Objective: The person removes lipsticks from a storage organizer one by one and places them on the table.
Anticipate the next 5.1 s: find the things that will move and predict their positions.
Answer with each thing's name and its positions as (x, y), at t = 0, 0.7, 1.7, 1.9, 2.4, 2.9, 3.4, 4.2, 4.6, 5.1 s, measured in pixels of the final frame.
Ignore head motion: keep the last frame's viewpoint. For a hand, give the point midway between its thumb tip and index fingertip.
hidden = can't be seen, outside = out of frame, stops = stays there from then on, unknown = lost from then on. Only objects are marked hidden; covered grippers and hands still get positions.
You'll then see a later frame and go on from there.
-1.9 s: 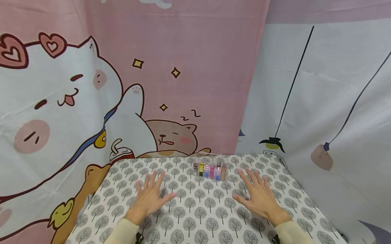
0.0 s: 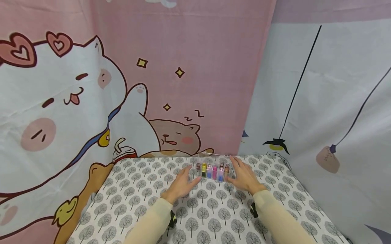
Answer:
clear plastic lipstick organizer: (213, 169) (212, 168) (210, 176) (209, 178) (207, 183) (205, 187) (205, 192) (204, 196) stops
small reddish-brown and silver lipstick: (222, 165) (221, 166) (219, 173) (218, 176) (217, 180) (215, 185) (214, 189) (213, 193) stops
black lipstick tube: (227, 165) (227, 166) (225, 173) (224, 175) (223, 179) (221, 183) (221, 188) (221, 193) stops
left hand: (200, 171) (204, 170) (199, 174) (199, 176) (196, 178) (194, 184) (192, 188) (191, 192) (192, 192) (197, 191)
right hand: (232, 168) (231, 166) (229, 173) (229, 175) (227, 179) (226, 183) (226, 187) (225, 193) stops

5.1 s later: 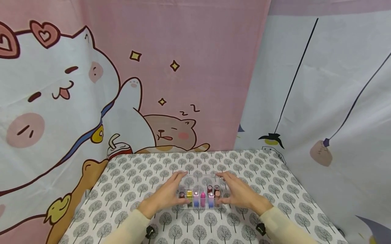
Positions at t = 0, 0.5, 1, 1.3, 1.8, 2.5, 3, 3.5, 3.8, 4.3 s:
right hand: (221, 188) (218, 184) (215, 186) (214, 187) (212, 187) (211, 189) (211, 189) (211, 189) (211, 187) (212, 184)

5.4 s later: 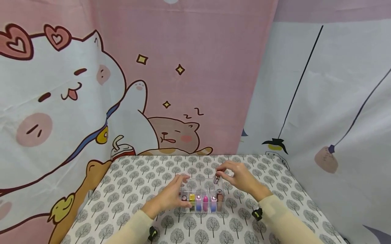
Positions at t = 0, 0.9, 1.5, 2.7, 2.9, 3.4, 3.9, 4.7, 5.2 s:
small reddish-brown and silver lipstick: (217, 178) (227, 169) (231, 172) (232, 177) stops
right hand: (222, 173) (230, 167) (235, 169) (235, 175) (235, 175) (234, 176) (234, 176) (233, 173) (231, 177)

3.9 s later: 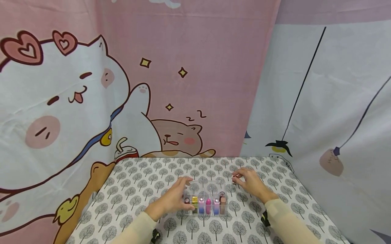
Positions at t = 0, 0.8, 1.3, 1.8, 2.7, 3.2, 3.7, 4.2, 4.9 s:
right hand: (237, 178) (236, 175) (234, 179) (230, 184) (227, 192) (226, 194) (225, 195) (225, 193) (225, 189)

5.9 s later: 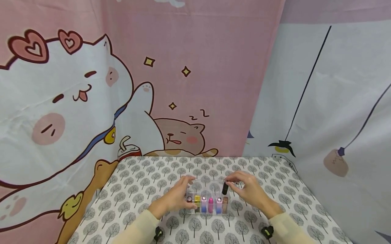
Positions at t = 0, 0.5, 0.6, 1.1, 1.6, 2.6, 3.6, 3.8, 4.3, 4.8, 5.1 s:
black lipstick tube: (225, 188) (227, 185) (228, 184) (233, 180) (238, 178) (245, 179) stops
right hand: (231, 183) (234, 181) (235, 180) (240, 176) (246, 173) (251, 175) (250, 178) stops

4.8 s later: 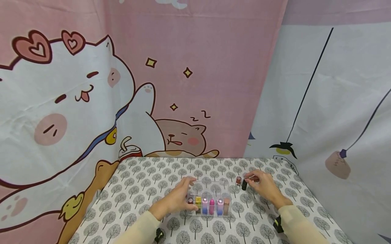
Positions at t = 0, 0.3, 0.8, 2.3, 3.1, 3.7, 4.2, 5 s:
right hand: (251, 180) (251, 179) (251, 179) (234, 191) (230, 199) (229, 200) stops

